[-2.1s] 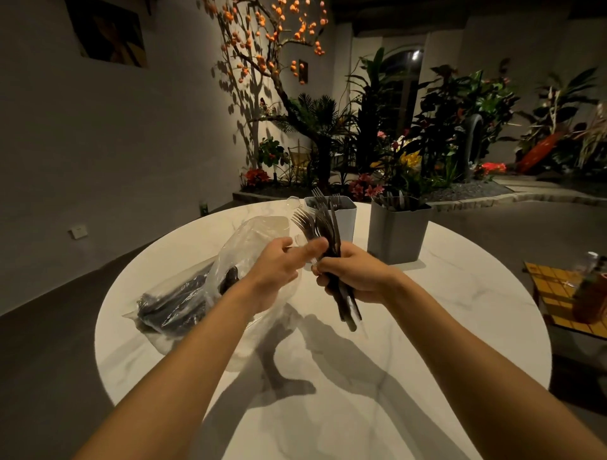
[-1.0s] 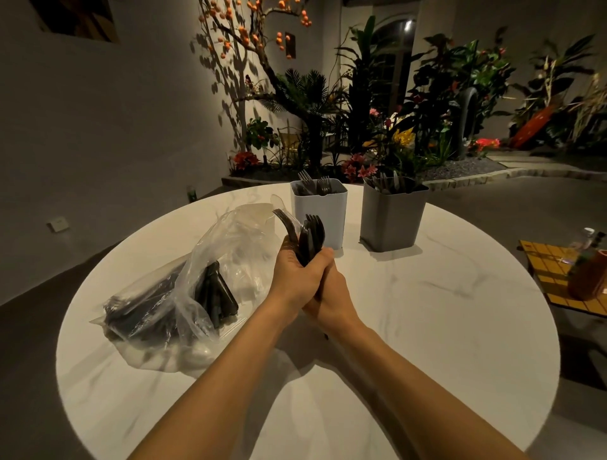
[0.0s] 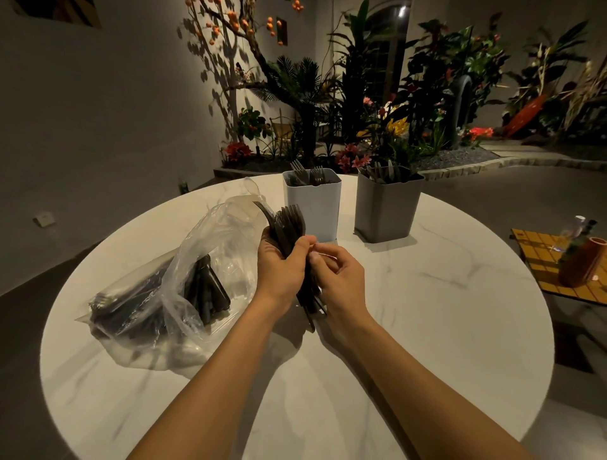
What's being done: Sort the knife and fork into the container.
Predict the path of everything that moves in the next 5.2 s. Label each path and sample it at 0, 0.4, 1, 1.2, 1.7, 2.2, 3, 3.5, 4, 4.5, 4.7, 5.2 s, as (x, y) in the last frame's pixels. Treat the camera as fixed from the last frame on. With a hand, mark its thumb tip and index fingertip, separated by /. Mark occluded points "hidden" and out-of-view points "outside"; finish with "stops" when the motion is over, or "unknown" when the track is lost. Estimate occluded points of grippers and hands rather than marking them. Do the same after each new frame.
bunch of black plastic forks: (295, 252) (294, 252) (290, 256) (291, 256) (288, 257) (288, 257) (286, 259) (279, 267) (272, 276) (269, 273) (268, 274) (260, 278)
clear plastic spoons: hidden (363, 349) (362, 348) (371, 320) (351, 266) (349, 199) (326, 133) (334, 211) (320, 221) (314, 214) (320, 201) (307, 220)
left hand: (307, 235)/(300, 230) (305, 238)/(303, 234) (301, 242)/(294, 233) (301, 242)/(294, 233) (299, 241)/(291, 230) (302, 245)/(296, 230) (302, 245)/(298, 233) (299, 243)/(298, 251) (289, 255)/(285, 260) (287, 245)/(298, 242) (283, 249)/(298, 234) (275, 254)/(274, 258)
right hand: (312, 251)/(311, 244) (341, 246)/(338, 249) (370, 340)/(344, 346) (363, 333)/(365, 330) (346, 279)/(351, 295) (330, 208)/(315, 210) (308, 136)/(302, 158) (308, 233)/(314, 239) (293, 242)/(286, 243) (293, 223)/(285, 228) (319, 198)/(306, 207) (274, 234)/(282, 251)

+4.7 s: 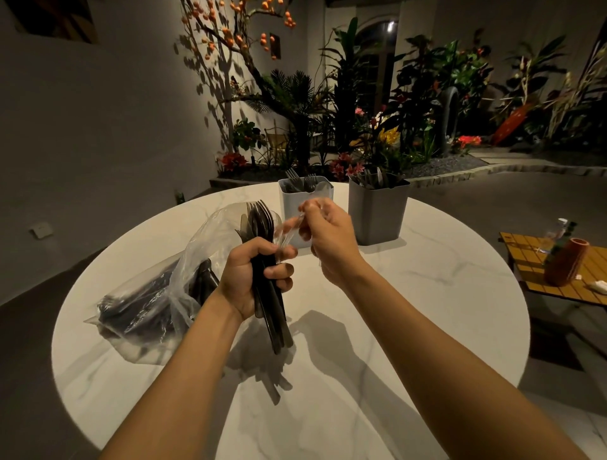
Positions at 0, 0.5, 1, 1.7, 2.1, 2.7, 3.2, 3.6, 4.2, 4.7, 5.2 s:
bunch of black plastic forks: (267, 271) (260, 274) (260, 275) (264, 269) (262, 269) (258, 274) (259, 280) (261, 284) (262, 285) (271, 283) (281, 286)
clear plastic spoons: (313, 205) (302, 222) (292, 226) (298, 222) (306, 221) (299, 227) (303, 220) (303, 219) (305, 214) (313, 209) (348, 199)
left hand: (280, 248)/(294, 235) (273, 252)/(273, 257) (274, 252)/(284, 251) (279, 237)/(300, 241) (276, 237)/(293, 236) (271, 244)/(290, 242) (273, 251)/(286, 251) (279, 261)/(283, 262) (282, 267)/(292, 257) (292, 249)/(296, 252) (302, 249)/(303, 257)
right hand: (312, 203)/(300, 210) (272, 235)/(279, 251) (272, 243)/(277, 258) (280, 231)/(278, 244) (288, 218)/(285, 227) (269, 237)/(275, 246) (287, 215)/(288, 220) (279, 232)/(282, 233) (291, 222)/(286, 234) (293, 214)/(284, 221) (325, 198)/(317, 202)

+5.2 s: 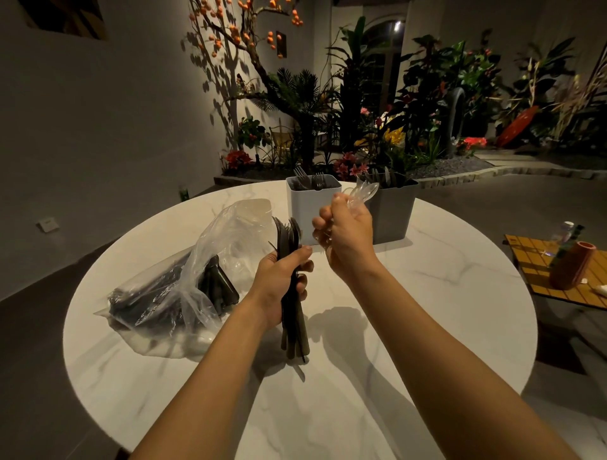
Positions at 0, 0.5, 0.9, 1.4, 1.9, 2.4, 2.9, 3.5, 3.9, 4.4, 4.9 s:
bunch of black plastic forks: (290, 283) (292, 272) (287, 272) (288, 272) (290, 268) (285, 265) (291, 263) (266, 255) (253, 231) (220, 230) (222, 232)
clear plastic spoons: (358, 197) (351, 207) (337, 209) (341, 208) (340, 210) (338, 218) (339, 215) (312, 201) (296, 171) (260, 173) (236, 197)
left hand: (312, 246)/(312, 254) (313, 246)/(309, 242) (308, 243)/(310, 243) (308, 239)/(308, 242) (311, 239)/(309, 240) (306, 234)/(308, 236) (310, 237)/(314, 240) (283, 227)/(287, 230) (271, 198)/(276, 203) (234, 204)/(230, 206) (234, 210)/(232, 210)
right hand: (335, 196)/(328, 199) (318, 197)/(305, 207) (310, 200)/(297, 222) (317, 201)/(302, 211) (316, 203)/(294, 216) (310, 209)/(288, 223) (309, 205)/(294, 226) (276, 211)/(274, 218) (272, 183)/(272, 193) (248, 186)/(254, 193) (241, 210)/(246, 204)

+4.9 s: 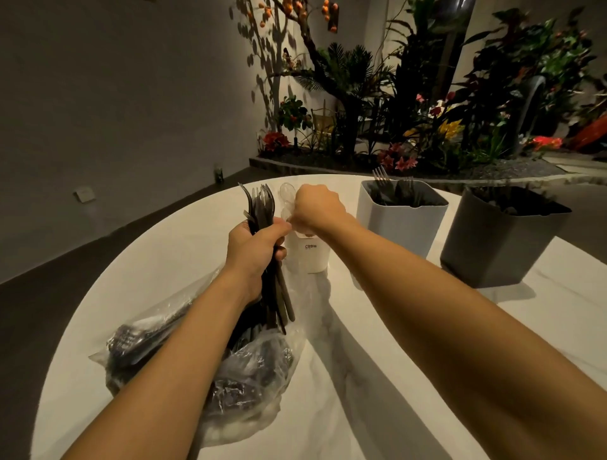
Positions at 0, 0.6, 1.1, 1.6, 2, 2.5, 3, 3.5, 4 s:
bunch of black plastic forks: (269, 254) (265, 254) (278, 243) (356, 258) (392, 270) (377, 275) (373, 279) (377, 290) (397, 297)
clear plastic spoons: (289, 200) (291, 213) hidden hidden hidden hidden hidden hidden hidden
black plastic knives: hidden hidden hidden hidden hidden hidden (405, 269) (462, 289) (465, 284)
left hand: (290, 223)/(286, 224) (287, 225)/(283, 225) (303, 198)/(298, 207) (395, 231)/(379, 242) (423, 280)/(425, 287) (396, 286)/(416, 298) (402, 289)/(397, 294) (398, 293)/(397, 305) (411, 305)/(425, 323)
right hand: (294, 219)/(301, 211) (309, 233)/(310, 226) (317, 220)/(305, 213) (354, 305)/(343, 296) (393, 301)/(377, 297) (393, 314)/(370, 311) (391, 313)/(401, 315) (460, 285)/(455, 291) (424, 288)/(417, 298)

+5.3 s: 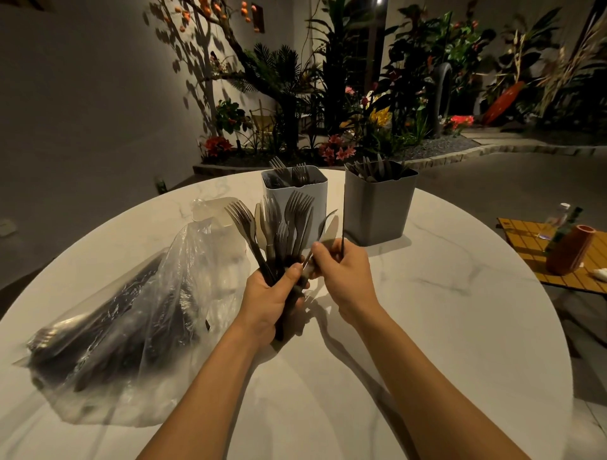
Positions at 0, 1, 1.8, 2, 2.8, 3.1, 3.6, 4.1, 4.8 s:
bunch of black plastic forks: (283, 256) (288, 259) (290, 263) (294, 265) (289, 260) (295, 260) (293, 255) (290, 256) (312, 234)
black plastic knives: (342, 245) (349, 253) (332, 243) (326, 248) (329, 222) (352, 196) (374, 242) (357, 249) (400, 207)
left hand: (296, 264)/(302, 269) (306, 271)/(312, 278) (307, 278)/(312, 280) (310, 282)/(316, 287) (312, 277)/(315, 285) (308, 282)/(314, 291) (302, 275)/(311, 284) (304, 276)/(310, 282) (329, 254)/(334, 261)
right hand: (316, 242)/(314, 251) (321, 238)/(314, 251) (302, 245)/(302, 224) (303, 251)/(298, 256) (294, 227)/(300, 228) (338, 183)/(336, 190) (350, 218)/(348, 231) (336, 241)/(331, 253) (371, 201)/(358, 228)

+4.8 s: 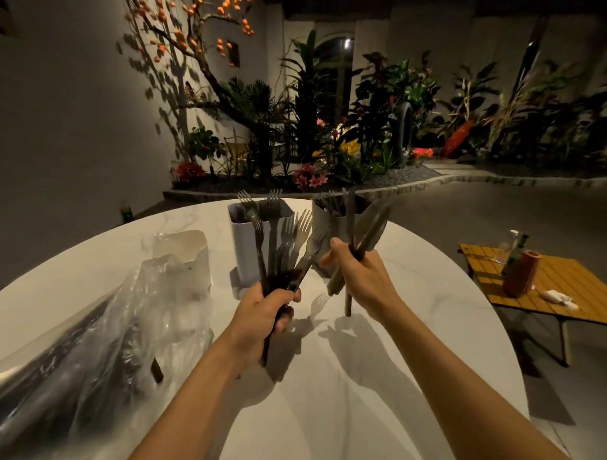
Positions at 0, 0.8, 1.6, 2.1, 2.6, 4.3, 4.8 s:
bunch of black plastic forks: (277, 269) (296, 207) (277, 221) (277, 244) (268, 253) (268, 282) (273, 281)
black plastic knives: (357, 248) (354, 164) (338, 201) stops
left hand: (295, 290)/(300, 296) (309, 225)/(317, 229) (291, 240)/(298, 245) (290, 256)/(298, 261) (277, 264)/(287, 267) unknown
right hand: (334, 236)/(322, 262) (336, 161)/(339, 185) (343, 165)/(368, 165) (274, 240)/(270, 244) (272, 246)/(264, 249) (239, 289)/(242, 267) (242, 290)/(249, 278)

